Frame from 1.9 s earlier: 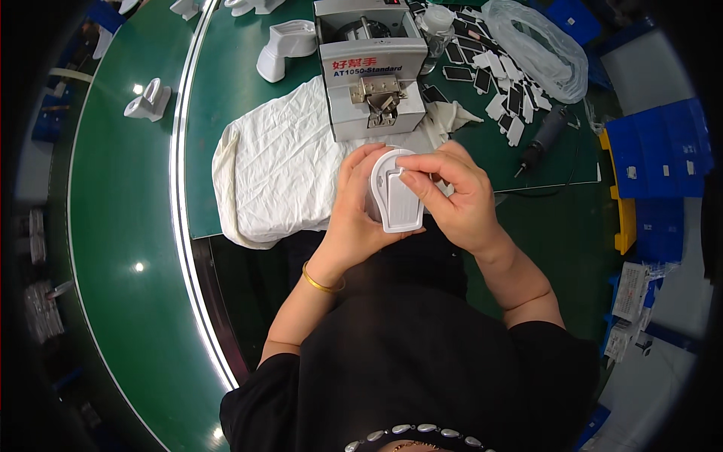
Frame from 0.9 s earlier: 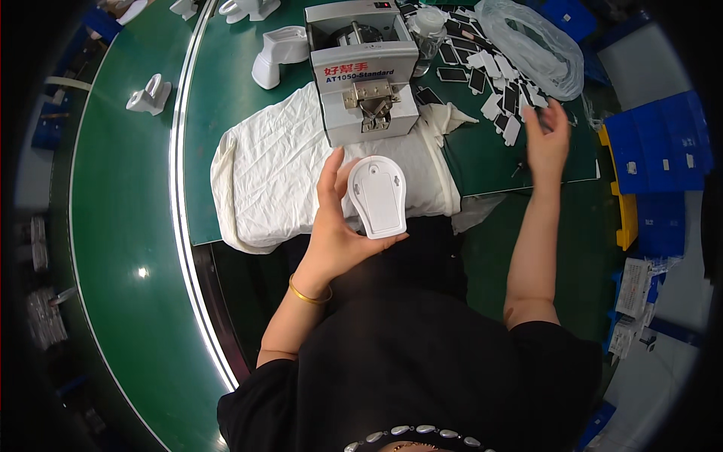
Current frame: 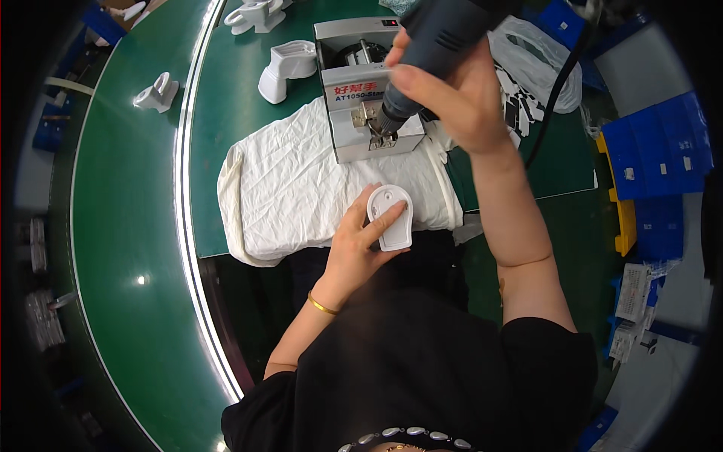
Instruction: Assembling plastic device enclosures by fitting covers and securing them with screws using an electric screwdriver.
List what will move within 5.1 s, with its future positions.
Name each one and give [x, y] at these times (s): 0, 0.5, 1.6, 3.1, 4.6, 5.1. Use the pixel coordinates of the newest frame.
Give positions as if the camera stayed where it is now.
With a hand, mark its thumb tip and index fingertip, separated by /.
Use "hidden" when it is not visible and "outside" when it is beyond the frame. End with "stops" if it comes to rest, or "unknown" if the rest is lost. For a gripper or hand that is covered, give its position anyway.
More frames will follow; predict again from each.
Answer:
white toilet-shaped plastic enclosure: [390, 217] [366, 211] [341, 211] [341, 219] [140, 128] [140, 128]
white toilet-shaped plastic enclosure: [286, 67] [286, 67] [286, 67] [286, 67] [287, 73] [247, 109]
dark electric screwdriver: [443, 40] [390, 57] [355, 147] [557, 120] [543, 143] [543, 143]
white battery cover: [393, 226] [397, 227] [400, 230] [380, 211] hidden hidden
left hand: [399, 250]/[405, 205] [400, 248]/[407, 205] [398, 248]/[407, 204] [378, 251]/[405, 235] [286, 83]/[271, 78] [261, 120]/[240, 85]
right hand: [400, 64]/[415, 26] [384, 72]/[411, 27] [399, 160]/[419, 95] [539, 105]/[548, 105] [462, 101]/[466, 94] [449, 90]/[453, 86]

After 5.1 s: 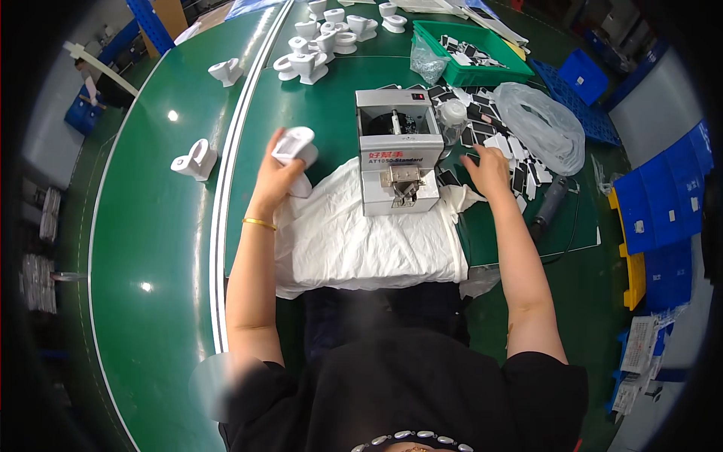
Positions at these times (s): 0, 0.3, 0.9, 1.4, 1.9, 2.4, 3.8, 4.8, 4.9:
white toilet-shaped plastic enclosure: [295, 156] [281, 181] [385, 246] [392, 260] [396, 259] [403, 268] stops
dark electric screwdriver: [550, 203] [550, 203] [550, 203] [550, 203] [550, 203] [552, 209] [461, 122] [477, 222] [476, 225]
white battery cover: hidden hidden [405, 243] [395, 268] [402, 273] [405, 272] [413, 274] stops
left hand: [302, 165]/[287, 129] [300, 187]/[254, 145] [409, 281]/[379, 210] [415, 294]/[389, 220] [400, 266]/[373, 208] [415, 297]/[381, 219] [411, 295]/[424, 260] stops
right hand: [469, 156]/[473, 152] [483, 157]/[485, 152] [425, 229]/[421, 212] [409, 247]/[399, 225] [406, 261]/[415, 204] [547, 192]/[577, 192] [411, 136]/[424, 97] [424, 226]/[440, 180] [421, 227]/[437, 183]

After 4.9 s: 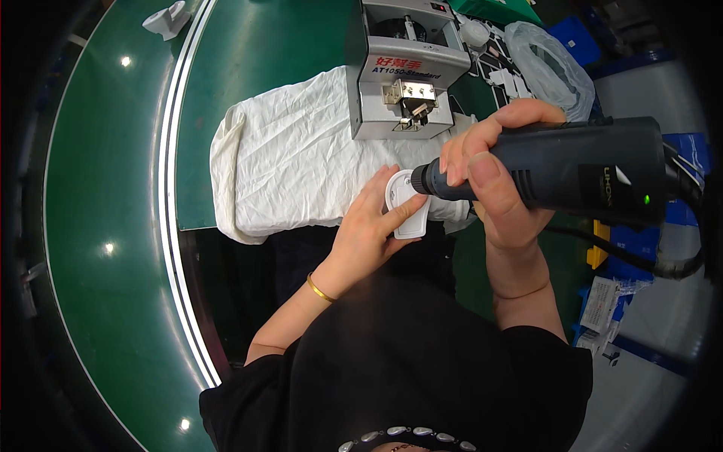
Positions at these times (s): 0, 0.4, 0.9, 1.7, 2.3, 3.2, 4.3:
dark electric screwdriver: [548, 168] [544, 164] [507, 133] [522, 142] [530, 121] [536, 142] [539, 144]
right hand: [469, 158]/[498, 103] [464, 158]/[490, 102] [419, 161]/[432, 94] [607, 248]/[454, 75] [634, 200]/[474, 81] [456, 138]/[476, 93] [538, 121]/[542, 123]

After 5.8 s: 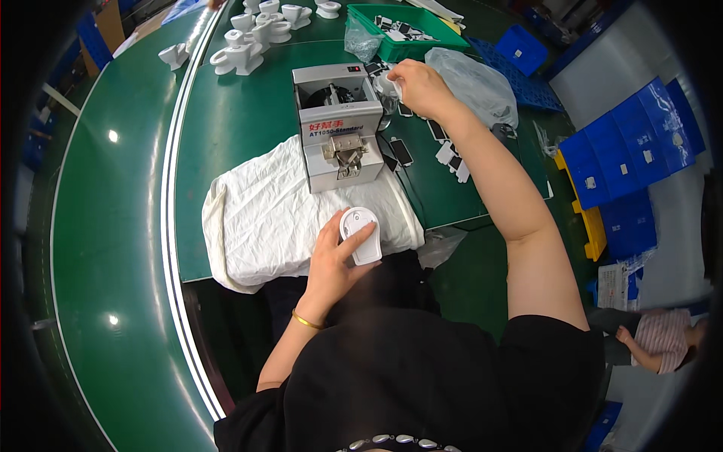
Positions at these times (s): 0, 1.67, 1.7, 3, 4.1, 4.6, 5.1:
white toilet-shaped plastic enclosure: [360, 235] [359, 240] [359, 240] [358, 238] [356, 237] [333, 232] [133, 214]
small off-white wiping rag: [389, 84] [384, 240] [384, 239] [385, 241] [394, 205] [420, 175] [420, 175]
left hand: [372, 263]/[373, 226] [371, 267]/[373, 231] [371, 267]/[373, 231] [372, 264]/[321, 205] [371, 264]/[320, 201] [315, 250]/[283, 208] [149, 221]/[138, 225]
right hand: [398, 80]/[392, 78] [380, 222]/[360, 214] [380, 222]/[360, 214] [394, 241]/[376, 237] [405, 207]/[395, 192] [340, 261]/[338, 230] [321, 253]/[312, 228]

